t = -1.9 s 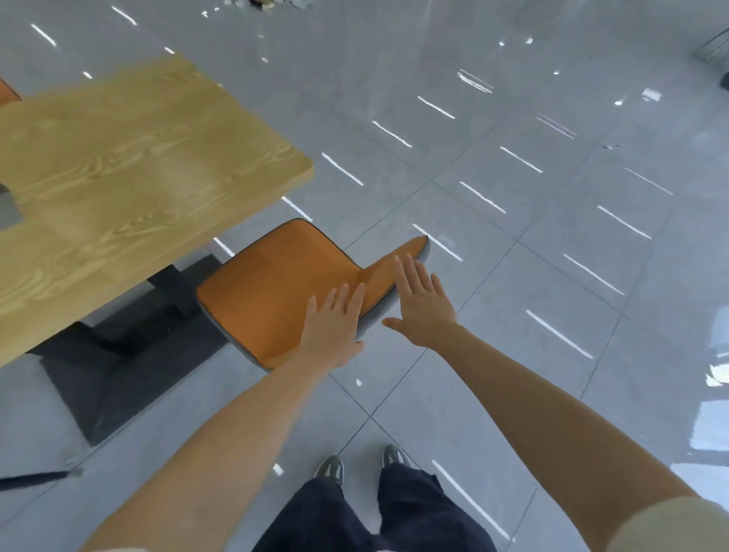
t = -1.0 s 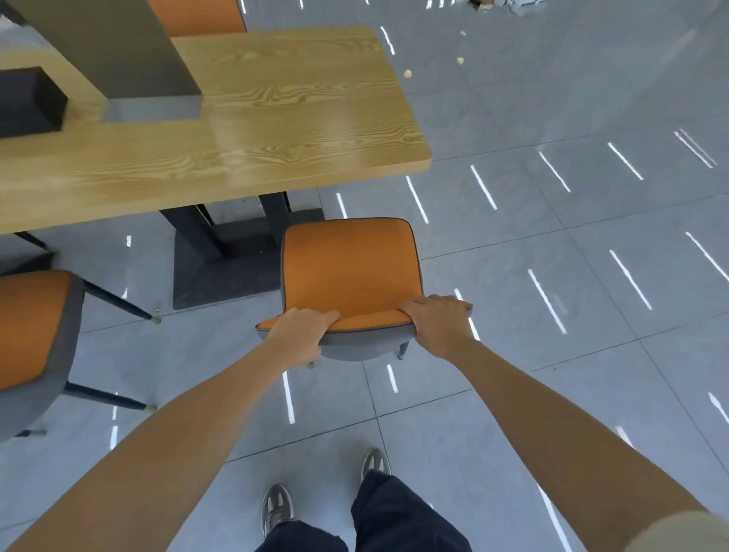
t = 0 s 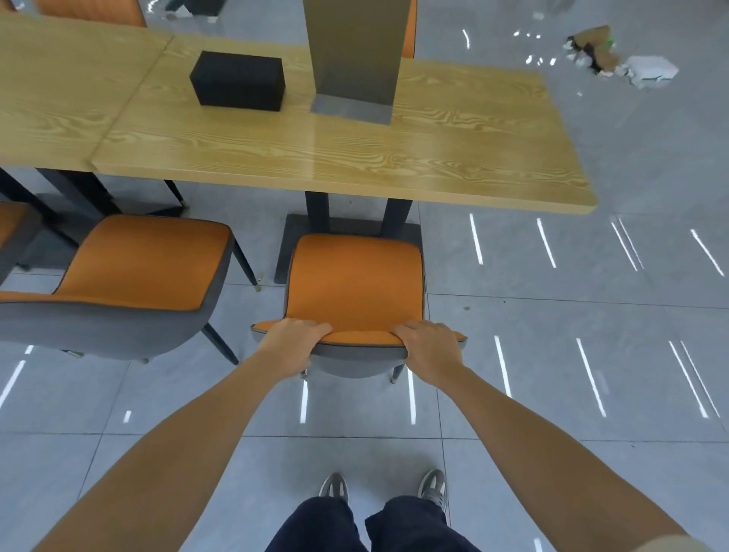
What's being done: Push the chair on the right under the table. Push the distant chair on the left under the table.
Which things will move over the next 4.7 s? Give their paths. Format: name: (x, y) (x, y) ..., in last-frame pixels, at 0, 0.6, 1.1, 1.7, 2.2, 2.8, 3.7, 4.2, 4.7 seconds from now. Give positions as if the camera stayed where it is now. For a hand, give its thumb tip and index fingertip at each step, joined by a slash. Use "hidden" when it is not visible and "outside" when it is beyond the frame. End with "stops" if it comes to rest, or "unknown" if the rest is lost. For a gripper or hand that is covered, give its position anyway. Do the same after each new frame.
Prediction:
orange chair with gray back: (355, 298) (346, 286) (353, 294) (309, 288) stops
left hand: (303, 344)/(326, 334) (294, 316)/(324, 297) (313, 332)/(306, 291) (516, 303)/(508, 257) (623, 225)/(622, 187) (652, 122)/(655, 90) (566, 24)/(552, 6) outside outside
right hand: (406, 341)/(387, 330) (394, 318)/(380, 307) (382, 333)/(389, 292) (546, 324)/(576, 271) (655, 244)/(691, 207) (673, 128)/(696, 97) (581, 19)/outside outside outside

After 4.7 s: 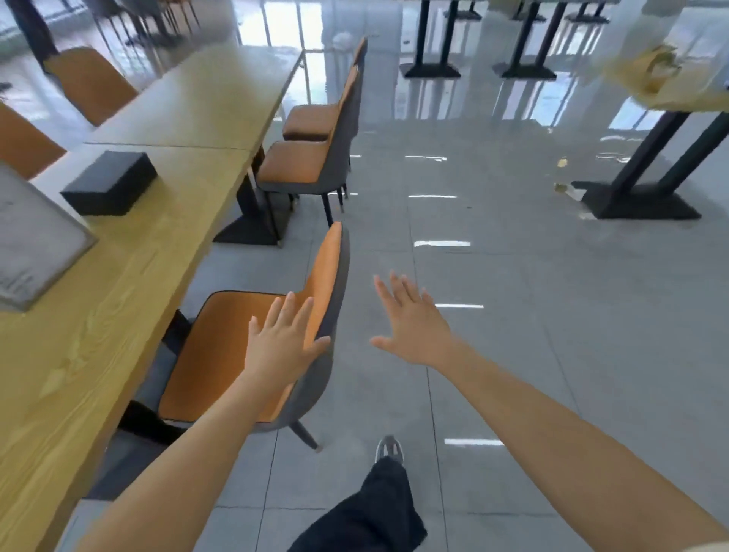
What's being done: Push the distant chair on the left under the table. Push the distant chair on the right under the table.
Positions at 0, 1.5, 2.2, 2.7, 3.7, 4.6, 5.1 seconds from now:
orange chair with gray back: (245, 347) (264, 338) (262, 343) (255, 352) (248, 376) stops
orange chair with gray back: (308, 159) (308, 159) (308, 159) (308, 159) (308, 159) (308, 159) (315, 129)
left hand: (326, 331)/(309, 292) (328, 317)/(307, 306) (327, 309)/(310, 297) (328, 312)/(301, 303) (369, 134)/(343, 118) (362, 87)/(346, 76) (351, 94)/(344, 92)
right hand: (370, 334)/(377, 271) (338, 244)/(324, 256) (337, 237)/(329, 249) (341, 252)/(322, 256) (381, 126)/(364, 97) (369, 79)/(355, 62) (359, 82)/(344, 81)

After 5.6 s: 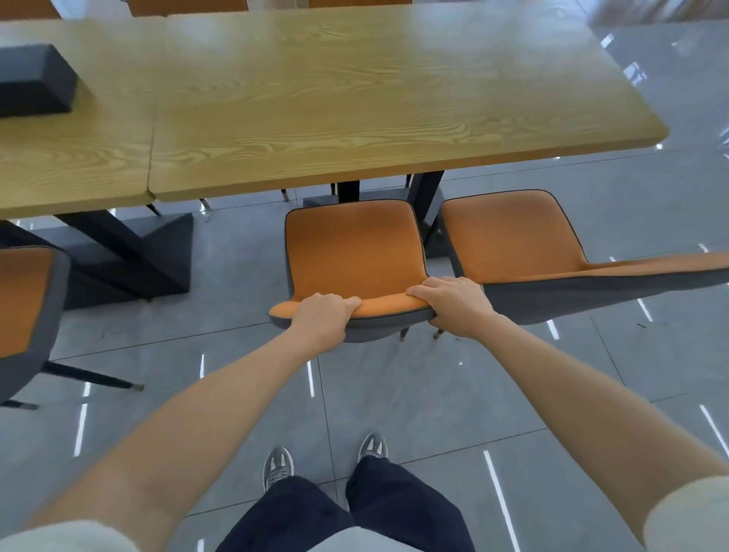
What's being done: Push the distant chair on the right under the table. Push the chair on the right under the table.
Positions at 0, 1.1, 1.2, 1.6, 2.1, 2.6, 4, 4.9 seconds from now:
orange chair with gray back: (355, 264) (244, 294) (239, 291) (240, 291) (238, 289) (213, 294) stops
orange chair with gray back: (522, 250) (522, 250) (522, 250) (522, 250) (522, 250) (522, 250) (522, 250) (502, 269)
left hand: (331, 316)/(348, 308) (81, 386)/(125, 367) (68, 382)/(114, 356) (57, 382)/(111, 353) (121, 397)/(126, 336) (330, 353)/(336, 293) (639, 287)/(657, 255) (572, 306)/(579, 304)
right hand: (429, 307)/(404, 290) (194, 373)/(175, 350) (181, 369)/(160, 346) (171, 372)/(151, 352) (168, 383)/(170, 328) (357, 361)/(386, 301) (703, 287)/(697, 245) (667, 312)/(639, 293)

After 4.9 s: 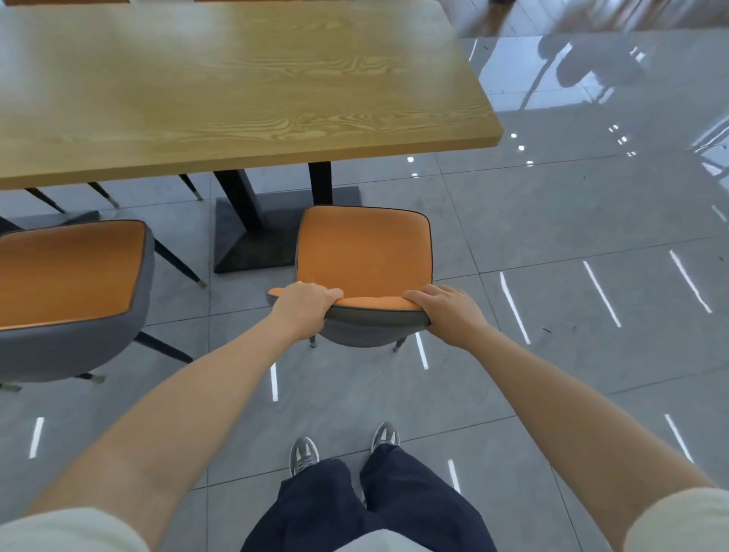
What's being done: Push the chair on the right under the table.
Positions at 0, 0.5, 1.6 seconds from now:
orange chair with gray back: (363, 269) (294, 271) (277, 257)
left hand: (315, 303)/(330, 302) (212, 324)/(228, 318) (182, 295)/(207, 264)
right hand: (424, 311)/(400, 292) (333, 309)/(303, 292) (297, 282)/(276, 266)

